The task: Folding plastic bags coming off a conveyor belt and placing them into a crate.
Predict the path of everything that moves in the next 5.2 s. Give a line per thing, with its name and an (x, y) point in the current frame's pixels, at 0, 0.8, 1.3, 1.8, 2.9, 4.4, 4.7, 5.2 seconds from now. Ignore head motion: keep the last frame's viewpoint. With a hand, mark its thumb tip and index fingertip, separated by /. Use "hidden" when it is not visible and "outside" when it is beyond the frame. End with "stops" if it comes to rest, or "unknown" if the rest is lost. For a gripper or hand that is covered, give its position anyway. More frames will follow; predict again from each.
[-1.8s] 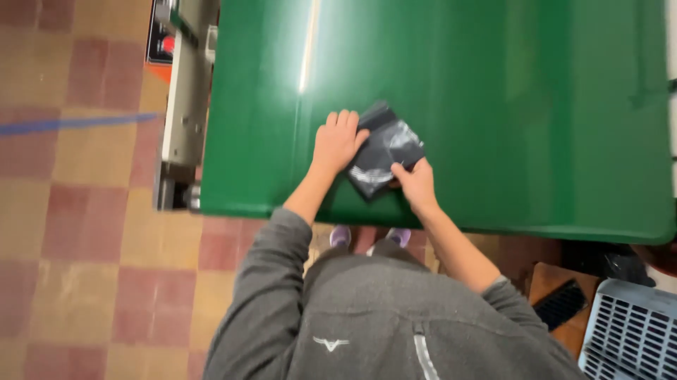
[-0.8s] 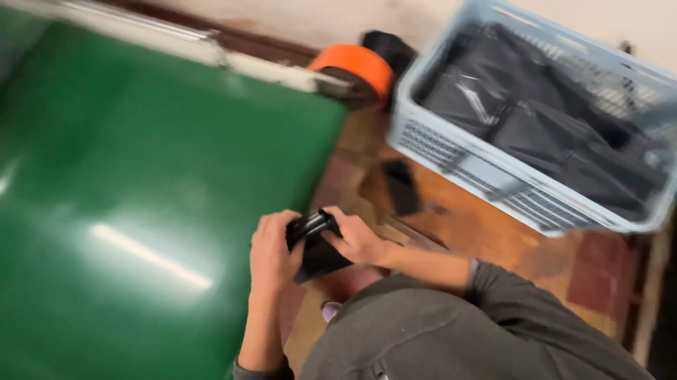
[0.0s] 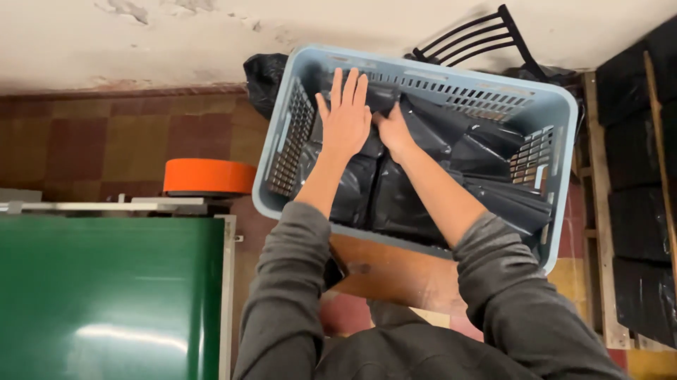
folded black plastic bag bundle: (358, 118) (348, 124) (270, 259) hidden hidden hidden hidden hidden
left hand: (366, 112)/(361, 79) (376, 121)/(359, 85) (247, 353)/(198, 336) outside outside outside outside outside
right hand: (375, 111)/(381, 95) (406, 127)/(409, 122) (297, 350)/(291, 344) outside outside outside outside outside

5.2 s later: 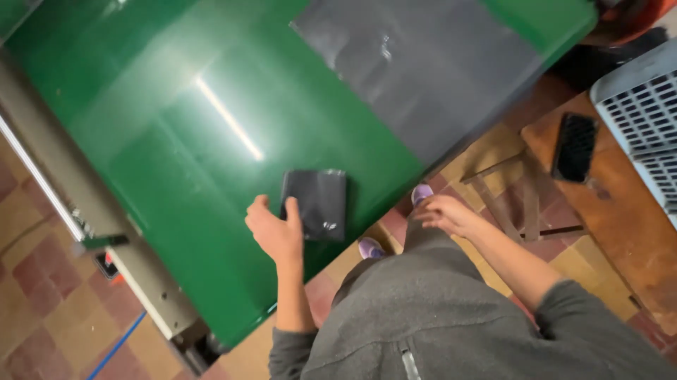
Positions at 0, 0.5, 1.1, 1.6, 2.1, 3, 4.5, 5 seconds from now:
glossy black plastic bag: (315, 204) (315, 211) (315, 211) (315, 211) (315, 211) (315, 211) (339, 170) (340, 175)
dark gray plastic bag: (418, 63) (395, 56) (371, 22) (366, 13) (364, 3) (420, 20) (328, 169) (332, 176)
left hand: (300, 200)/(278, 195) (447, 160)/(457, 138) (326, 73)/(321, 71) (305, 53)/(302, 52) (322, 64)/(347, 49) (429, 88)/(422, 88) (317, 158)/(301, 162) (319, 160)/(299, 157)
right hand: (427, 200)/(419, 201) (506, 142)/(483, 126) outside outside outside (438, 89)/(427, 80) (361, 158)/(357, 148) (357, 165)/(352, 151)

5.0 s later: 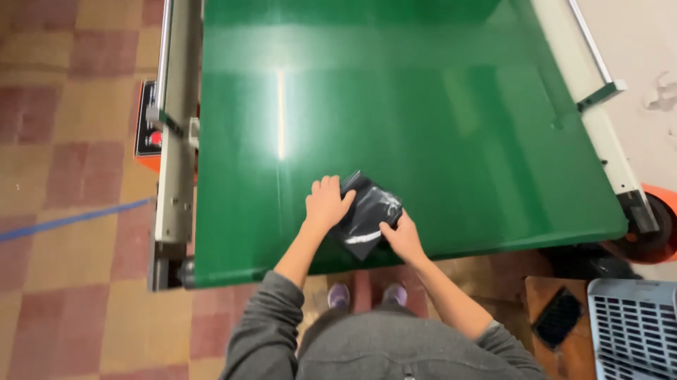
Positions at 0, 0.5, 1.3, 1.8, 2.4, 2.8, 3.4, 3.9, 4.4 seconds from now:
glossy black plastic bag: (365, 220) (421, 236) outside outside outside hidden hidden hidden hidden
dark gray plastic bag: (367, 214) (438, 236) outside outside outside hidden hidden hidden hidden
glossy black plastic bag: hidden hidden hidden hidden (347, 69) (347, 69) (378, 186) (346, 216) (342, 221)
left hand: (355, 194)/(339, 180) (407, 226)/(410, 212) outside outside (575, 368)/(593, 337) (346, 285)/(341, 251) (300, 298)/(307, 284) (270, 177)/(266, 173) (290, 182)/(279, 171)
right hand: (382, 222)/(384, 209) (419, 242)/(455, 205) outside outside (572, 379)/(565, 369) (390, 296)/(400, 263) (400, 297)/(398, 280) (375, 170)/(379, 163) (356, 170)/(356, 159)

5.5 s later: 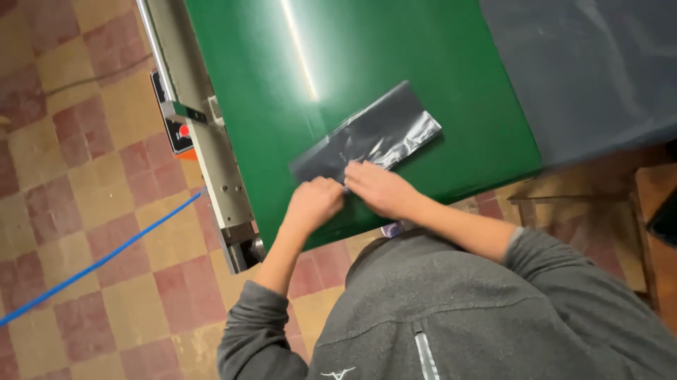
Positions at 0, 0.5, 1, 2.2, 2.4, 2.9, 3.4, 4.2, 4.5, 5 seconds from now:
glossy black plastic bag: (368, 137) (394, 129) (421, 147) (413, 112) (413, 112) (413, 112) (413, 112) (413, 112) (413, 112) (412, 99)
dark gray plastic bag: (587, 74) (587, 74) (587, 74) (473, 68) (482, 75) (498, 79) (517, 66) (561, 42) (602, 35) (416, 96)
left hand: (341, 196)/(338, 193) (358, 118)/(351, 133) (419, 143)/(394, 123) (415, 69)/(409, 77) (425, 63)/(409, 70) (415, 86)/(446, 72) (498, 110)/(485, 91) (553, 12)/(529, 31) (576, 9)/(571, 2) (391, 86)/(374, 75)
right hand: (367, 191)/(352, 176) (412, 142)/(405, 139) (516, 205)/(509, 202) outside outside (557, 1)/outside (587, 62)/(577, 50) (608, 50)/(595, 43) (625, 66)/(627, 64) (442, 100)/(440, 86)

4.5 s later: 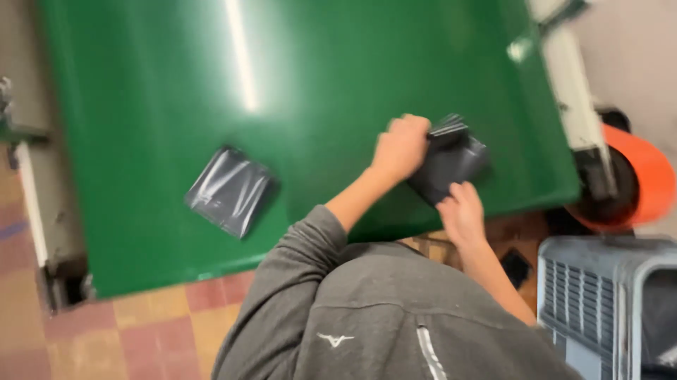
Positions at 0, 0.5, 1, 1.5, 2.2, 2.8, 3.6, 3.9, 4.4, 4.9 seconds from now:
glossy black plastic bag: (231, 192) (249, 184) (239, 180) (282, 193) outside outside hidden hidden hidden hidden
dark gray plastic bag: (450, 160) (269, 170) (259, 173) (289, 189) outside outside hidden hidden hidden hidden
glossy black plastic bag: hidden hidden hidden hidden hidden hidden outside outside outside (252, 170)
left hand: (422, 140)/(419, 133) (251, 154)/(235, 137) (255, 155)/(238, 142) (284, 185)/(287, 170) (507, 259)/(531, 240) (487, 258)/(503, 239) (324, 263)/(315, 233) (253, 268)/(233, 235) (226, 266)/(200, 225) (191, 285)/(193, 268)
right hand: (458, 193)/(460, 192) (305, 180)/(308, 165) (279, 181)/(300, 156) (294, 193)/(307, 157) outside (621, 267)/(665, 257) (508, 219)/(524, 207) (273, 252)/(277, 219) (262, 254)/(254, 213) (303, 273)/(297, 258)

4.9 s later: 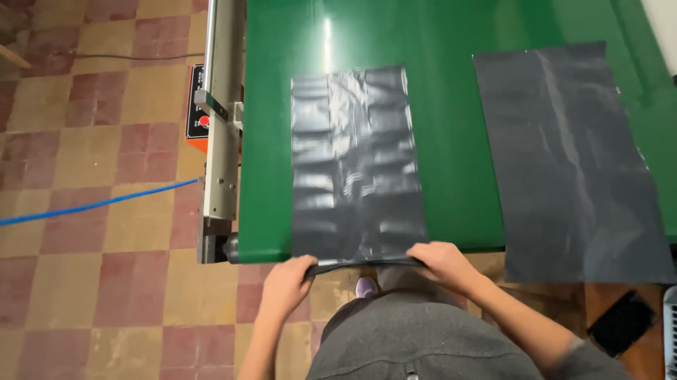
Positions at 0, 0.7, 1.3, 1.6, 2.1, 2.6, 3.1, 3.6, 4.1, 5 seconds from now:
glossy black plastic bag: (357, 169) (346, 219) (345, 219) (352, 219) (368, 208) (372, 214) (387, 215) (360, 223) (346, 246) (346, 246)
dark gray plastic bag: (571, 164) (571, 164) (571, 164) (571, 164) (571, 164) (571, 164) (571, 164) (571, 164) (561, 177) (510, 115)
left hand: (309, 272)/(311, 256) (286, 172)/(281, 170) (314, 188)/(302, 183) (260, 187)/(304, 181) (324, 242)/(309, 219) (334, 268)/(335, 265) (369, 207)/(356, 219) (375, 220)/(349, 208) (537, 273)/(556, 264) (443, 115)/(432, 108)
right hand: (417, 267)/(411, 251) (371, 158)/(371, 141) (360, 159)/(358, 146) (388, 178)/(389, 173) (422, 231)/(414, 228) (364, 270)/(355, 250) (414, 248)/(408, 236) (467, 286)/(460, 281) (545, 288)/(540, 271) (545, 82)/(559, 75)

